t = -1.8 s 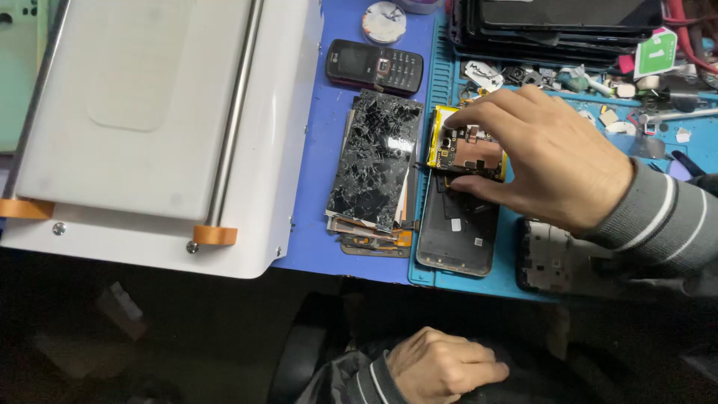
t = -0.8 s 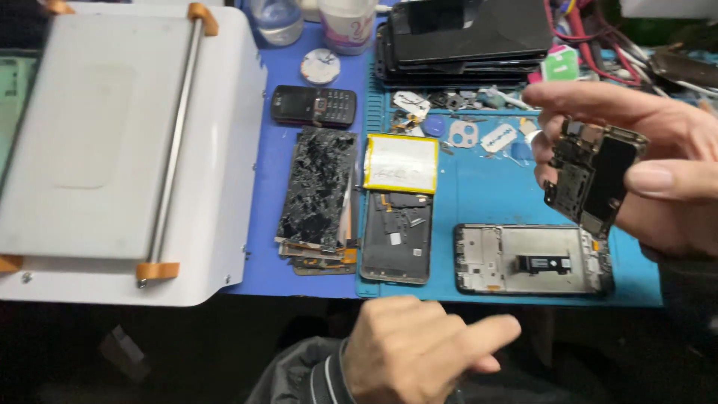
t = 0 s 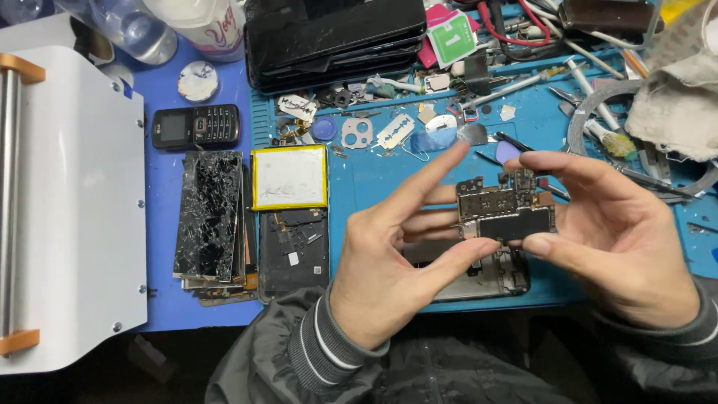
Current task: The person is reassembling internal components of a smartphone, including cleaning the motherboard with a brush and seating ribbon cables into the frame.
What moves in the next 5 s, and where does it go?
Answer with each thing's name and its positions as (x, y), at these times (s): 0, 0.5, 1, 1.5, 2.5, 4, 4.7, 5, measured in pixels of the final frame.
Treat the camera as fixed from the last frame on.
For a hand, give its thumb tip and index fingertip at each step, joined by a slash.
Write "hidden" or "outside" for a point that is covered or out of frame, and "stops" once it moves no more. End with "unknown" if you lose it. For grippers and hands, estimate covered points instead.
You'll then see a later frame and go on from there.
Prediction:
smartphone motherboard: (505, 209) (490, 226) (476, 228) (463, 233) (467, 245) (463, 245) (462, 245) (457, 241)
white toothbrush head with yellow-green bristles: (615, 144) (615, 144) (615, 144) (628, 136) (535, 201) (486, 211) (489, 222) (486, 205)
left hand: (488, 260)/(463, 146) (484, 223)/(488, 197) (468, 225)/(470, 200) (457, 228)/(462, 206) (463, 239)/(474, 218) (457, 238)/(428, 164) (457, 239)/(426, 166) (452, 230)/(421, 165)
right hand: (533, 253)/(533, 160) (516, 272)/(517, 181) (685, 203)/(707, 171) (606, 129)/(623, 117) (575, 176)/(565, 168) (509, 182)/(505, 185) (513, 197)/(504, 193) (507, 179)/(502, 180)

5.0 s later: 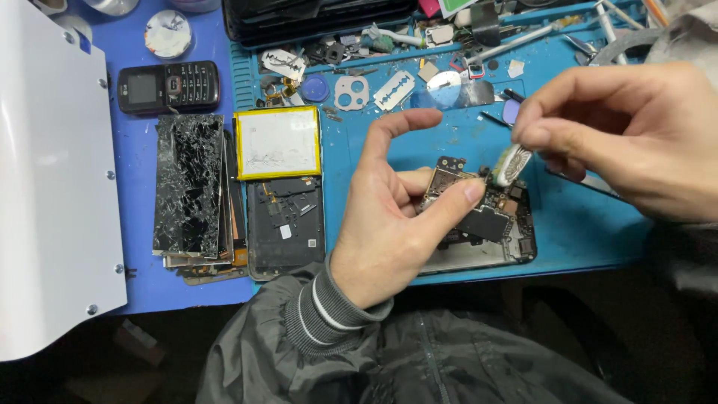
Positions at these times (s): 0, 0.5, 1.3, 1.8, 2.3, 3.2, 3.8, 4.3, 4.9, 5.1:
smartphone motherboard: (473, 206) (476, 205) (502, 207) (488, 212) (492, 223) (495, 231) (501, 239) (485, 198) (480, 205) (486, 196)
white toothbrush head with yellow-green bristles: (512, 165) (516, 171) (554, 121) (538, 133) (526, 171) (524, 184) (514, 177) (576, 112) (568, 128) (569, 124)
left hand: (469, 194)/(433, 120) (473, 198)/(434, 116) (477, 190)/(492, 171) (474, 191)/(480, 168) (482, 198)/(491, 181) (485, 206)/(491, 192) (487, 213)/(496, 195) (480, 201)/(473, 157) (484, 211)/(481, 173) (485, 208)/(482, 163)
right hand: (530, 137)/(524, 138) (536, 144)/(527, 137) (594, 105)/(589, 82) (576, 123)/(571, 98) (549, 128)/(532, 125) (546, 143)/(541, 146) (532, 143)/(524, 144) (625, 93)/(602, 80) (615, 105)/(595, 93) (619, 99)/(595, 93)

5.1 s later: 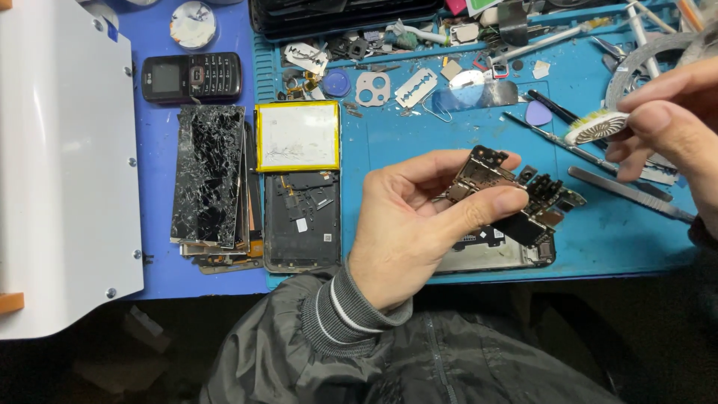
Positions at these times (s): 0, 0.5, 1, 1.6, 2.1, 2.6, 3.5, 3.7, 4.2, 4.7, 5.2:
smartphone motherboard: (510, 196) (506, 194) (503, 197) (499, 194) (499, 199) (500, 211) (514, 202) (524, 203) (512, 192) (510, 189) (513, 180)
white toothbrush head with yellow-green bristles: (596, 127) (594, 120) (587, 122) (597, 121) (571, 189) (605, 110) (629, 103) (638, 99) (651, 114) (645, 104) (602, 156)
left hand: (509, 208)/(507, 163) (507, 194)/(509, 169) (507, 197)/(497, 196) (512, 196)/(510, 174) (522, 206)/(521, 179) (531, 218)/(524, 187) (517, 202)/(517, 195) (513, 207)/(511, 203) (504, 195)/(512, 154) (500, 189)/(506, 150) (512, 178)/(517, 134)
right hand: (651, 103)/(625, 95) (652, 98)/(620, 91) (634, 99)/(619, 89) (645, 101)/(627, 95) (610, 155)/(588, 147) (657, 78)/(617, 79) (684, 78)/(654, 70) (691, 68)/(654, 83) (692, 96)/(659, 108) (675, 122)/(660, 107) (653, 133)/(632, 118)

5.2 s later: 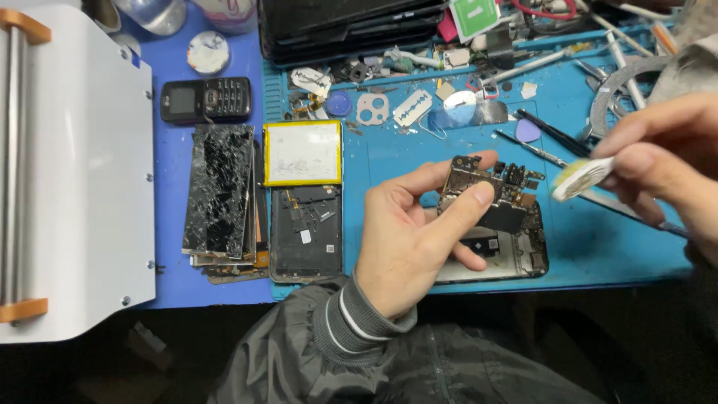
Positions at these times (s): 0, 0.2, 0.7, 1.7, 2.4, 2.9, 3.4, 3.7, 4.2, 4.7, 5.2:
smartphone motherboard: (491, 196) (489, 200) (473, 181) (491, 165) (484, 185) (498, 198) (482, 204) (488, 200) (510, 210) stops
white toothbrush head with yellow-green bristles: (580, 178) (537, 162) (614, 148) (654, 155) (629, 147) (624, 135) (633, 154) (622, 146) (627, 143) (571, 188) (528, 194)
left hand: (488, 194)/(495, 159) (489, 197)/(496, 166) (469, 179)/(475, 142) (519, 227)/(478, 120) (460, 196)/(510, 137) (448, 179)/(530, 152) (419, 153)/(499, 164) (509, 217)/(510, 159) (522, 235)/(513, 159) (529, 236)/(506, 185) (531, 230)/(506, 187)
right hand: (624, 158)/(606, 146) (580, 144)/(567, 132) (634, 173)/(629, 151) (511, 234)/(519, 199) (632, 173)/(645, 136) (633, 161)/(620, 133) (680, 153)/(684, 132) (646, 171)/(627, 141) (638, 163)/(639, 132) (608, 196)/(607, 159) (571, 181)/(559, 172)

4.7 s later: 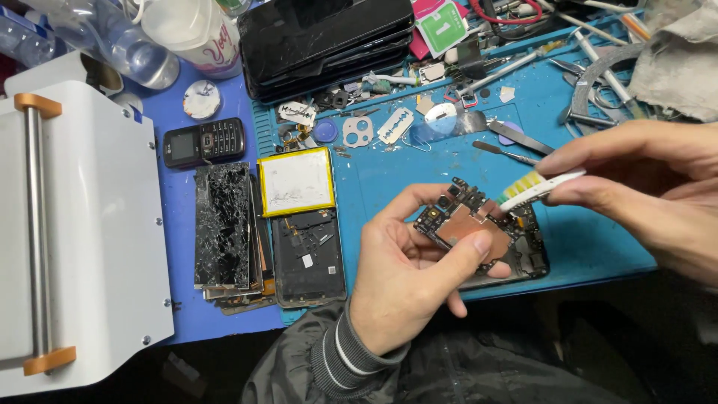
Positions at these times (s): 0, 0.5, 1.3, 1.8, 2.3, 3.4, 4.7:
smartphone motherboard: (466, 224) (468, 224) (462, 216) (448, 203) (424, 181) (443, 149) (404, 126)
white toothbrush head with yellow-green bristles: (530, 189) (485, 201) (463, 198) (445, 220) (506, 188) (461, 153) (426, 160)
left hand: (482, 246)/(462, 195) (484, 239)/(459, 198) (482, 234)/(456, 190) (469, 235)/(449, 180) (439, 193)/(407, 154) (430, 169)/(433, 173) (395, 154)/(386, 153)
right hand: (566, 193)/(558, 156) (523, 184)/(511, 176) (491, 198)/(477, 197) (477, 205)/(467, 200) (537, 184)/(524, 177) (495, 150)/(481, 129) (469, 138)/(455, 125)

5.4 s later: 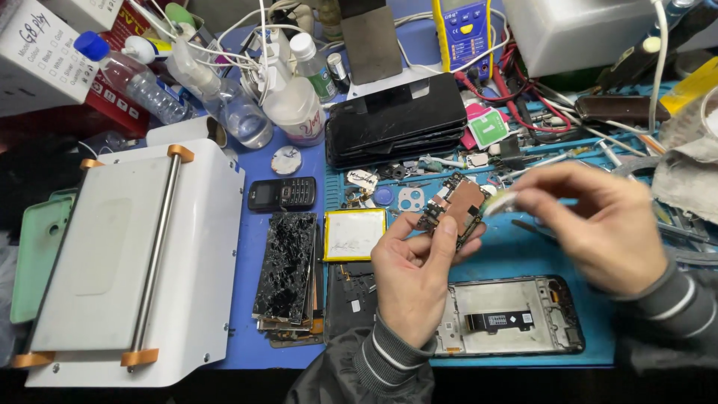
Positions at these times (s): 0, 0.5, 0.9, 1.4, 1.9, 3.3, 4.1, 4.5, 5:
smartphone motherboard: (457, 209) (459, 210) (460, 209) (484, 221) (501, 235) (496, 274) (420, 296) (429, 310) (416, 313)
white toothbrush head with yellow-green bristles: (498, 203) (500, 207) (527, 168) (622, 225) hidden hidden (609, 243) stops
left hand: (454, 229)/(448, 227) (453, 229)/(443, 225) (454, 230)/(450, 229) (471, 238)/(469, 225) (490, 251)/(483, 248) (495, 314)/(508, 217) (445, 340)/(387, 236) (453, 347)/(393, 245) (439, 349)/(384, 251)
right hand: (519, 217)/(511, 203) (514, 226)/(506, 210) (552, 186)/(554, 171) (654, 238)/(651, 219) (550, 247)/(538, 211) (519, 239)/(504, 203) (599, 277)/(607, 251) (583, 284)/(580, 264) (585, 297)/(582, 277)

